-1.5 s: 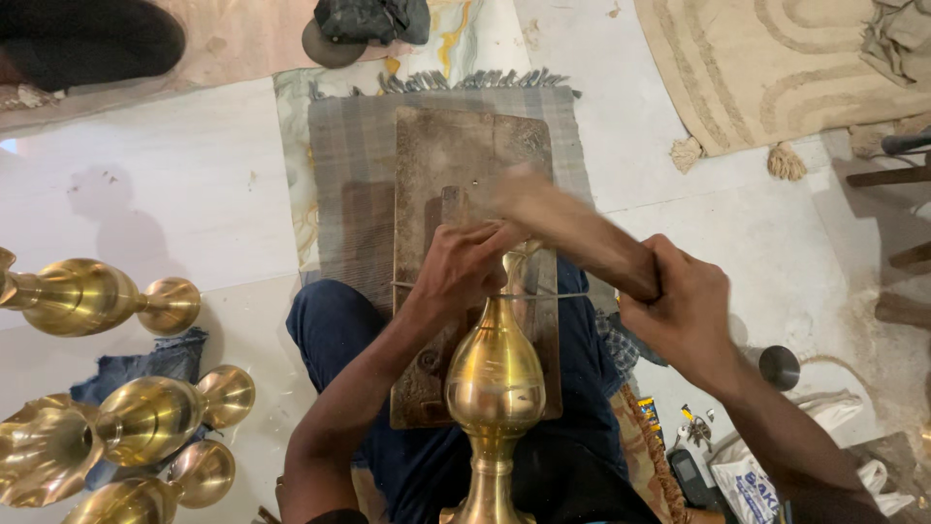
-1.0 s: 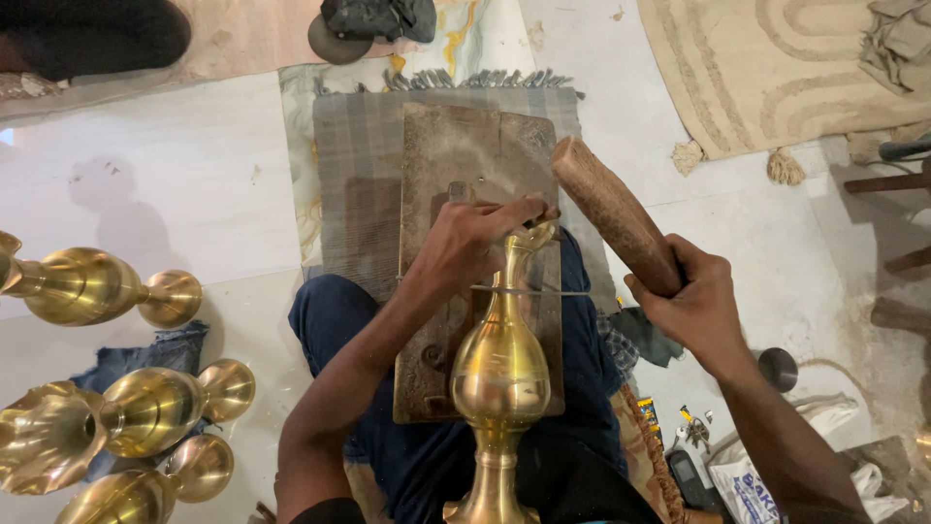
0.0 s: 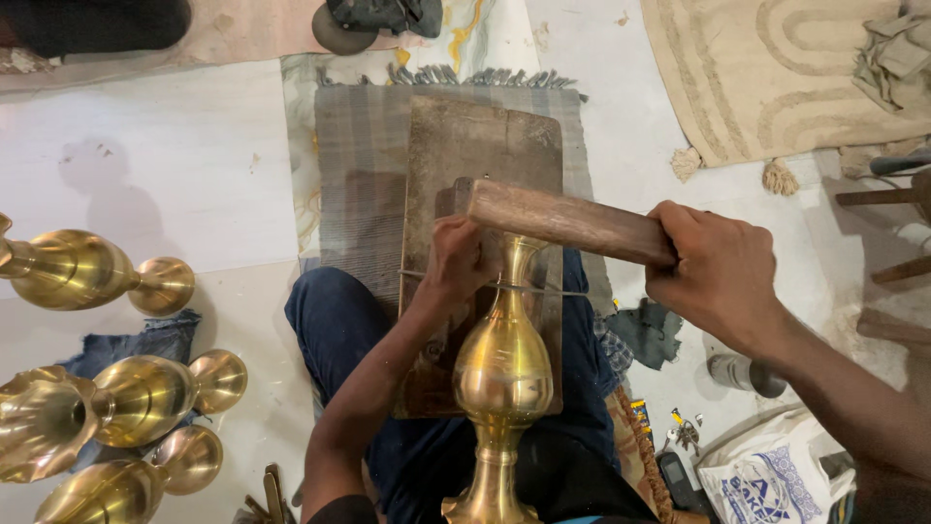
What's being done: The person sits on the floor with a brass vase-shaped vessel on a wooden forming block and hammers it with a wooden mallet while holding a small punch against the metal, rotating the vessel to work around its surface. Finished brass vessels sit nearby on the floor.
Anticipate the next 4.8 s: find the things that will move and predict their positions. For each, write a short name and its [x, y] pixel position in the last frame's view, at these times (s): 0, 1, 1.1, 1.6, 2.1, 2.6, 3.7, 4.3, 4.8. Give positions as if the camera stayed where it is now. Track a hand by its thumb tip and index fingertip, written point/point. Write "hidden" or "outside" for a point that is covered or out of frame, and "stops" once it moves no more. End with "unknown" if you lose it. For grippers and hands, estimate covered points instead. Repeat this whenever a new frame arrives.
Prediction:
wooden stick mallet: [589, 227] [569, 210] [573, 215] [572, 192] [560, 200] [529, 190] [565, 295] [628, 333] [633, 300]
small metal punch: hidden hidden hidden [506, 212] [489, 228] [479, 229] [451, 330] [589, 204] [601, 232]
left hand: [513, 235]/[513, 217] [494, 229]/[500, 214] [490, 249]/[498, 213] [490, 230]/[519, 196] [489, 243]/[501, 204] [481, 224]/[491, 199] [467, 351]/[453, 316] [582, 227]/[605, 202] [580, 227]/[621, 215]
right hand: [658, 261]/[660, 235] [633, 252]/[638, 225] [640, 250]/[644, 224] [621, 242]/[628, 219] [633, 229]/[638, 211] [607, 224]/[612, 201] [546, 374]/[556, 352] [575, 375]/[584, 373] [610, 348]/[623, 336]

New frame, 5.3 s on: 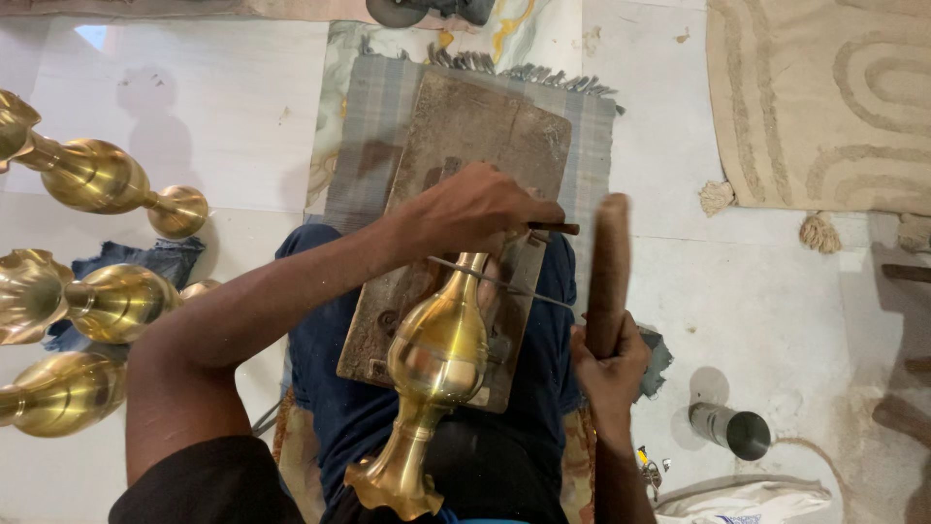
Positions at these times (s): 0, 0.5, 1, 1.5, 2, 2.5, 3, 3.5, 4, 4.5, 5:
brass vase with fluted rim: [439, 351] [436, 350] [431, 352] [424, 352] [407, 349] [412, 348] [412, 343] [413, 342] [418, 343] [412, 342] [409, 340]
wooden stick mallet: [607, 284] [591, 274] [582, 290] [587, 245] [568, 249] [578, 228] [580, 199] [572, 184] [540, 178] [512, 215] [535, 192]
small metal punch: [547, 227] [544, 228] [533, 213] [519, 221] [478, 210] [499, 211] [496, 211] [484, 189] [480, 193] [472, 195] [464, 196]
left hand: [524, 218]/[564, 215] [514, 219]/[555, 215] [514, 214]/[548, 198] [504, 212]/[542, 210] [484, 215]/[511, 192] [493, 212]/[530, 192] [468, 204]/[505, 192] [468, 205]/[494, 167] [456, 211]/[491, 173] [437, 195]/[464, 177] [454, 190]/[478, 174]
right hand: [578, 330]/[591, 323] [571, 326]/[591, 325] [550, 341]/[562, 331] [580, 299]/[598, 291] [563, 296]/[579, 286] [577, 280]/[591, 274] [562, 254]/[577, 241] [550, 257]/[566, 240] [572, 246]/[588, 221] [575, 265]/[575, 233] [571, 249]/[578, 227]

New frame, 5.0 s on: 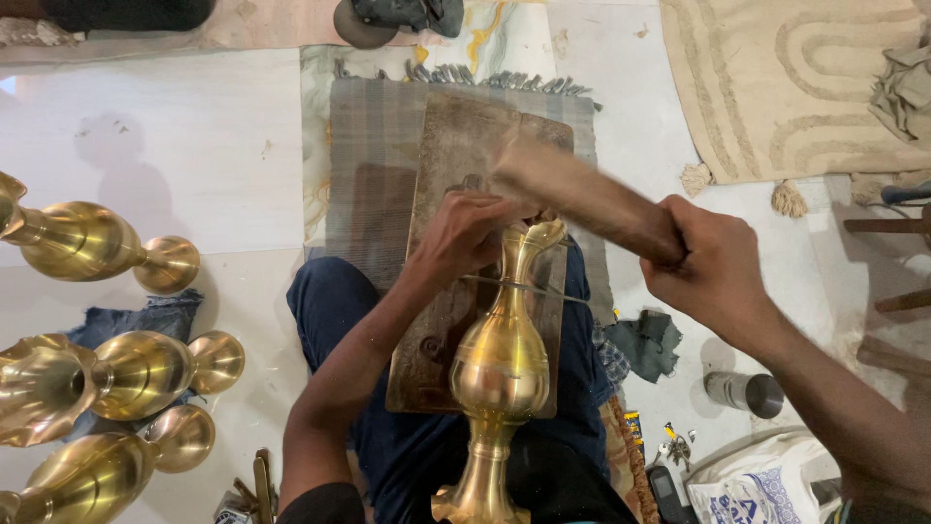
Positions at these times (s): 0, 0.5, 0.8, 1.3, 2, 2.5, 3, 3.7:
brass vase with fluted rim: [500, 368] [496, 368] [493, 370] [486, 370] [476, 371] [474, 370] [471, 368] [472, 363]
wooden stick mallet: [599, 205] [562, 206] [543, 215] [567, 196] [519, 201] [524, 192] [526, 185] [511, 206]
small metal punch: [532, 218] [507, 222] [505, 220] [502, 217] [476, 229] [474, 220] [471, 215] hidden
left hand: [518, 213]/[550, 196] [497, 229]/[520, 192] [489, 229]/[513, 204] [491, 211]/[518, 193] [493, 221]/[495, 194] [476, 224]/[484, 187] [474, 202]/[485, 192] [453, 216]/[472, 191]
right hand: [643, 256]/[650, 235] [636, 247]/[636, 219] [618, 246]/[619, 223] [634, 247]/[638, 220] [590, 228]/[594, 203] [599, 238]/[597, 209] [605, 224]/[604, 201] [568, 222]/[567, 196]

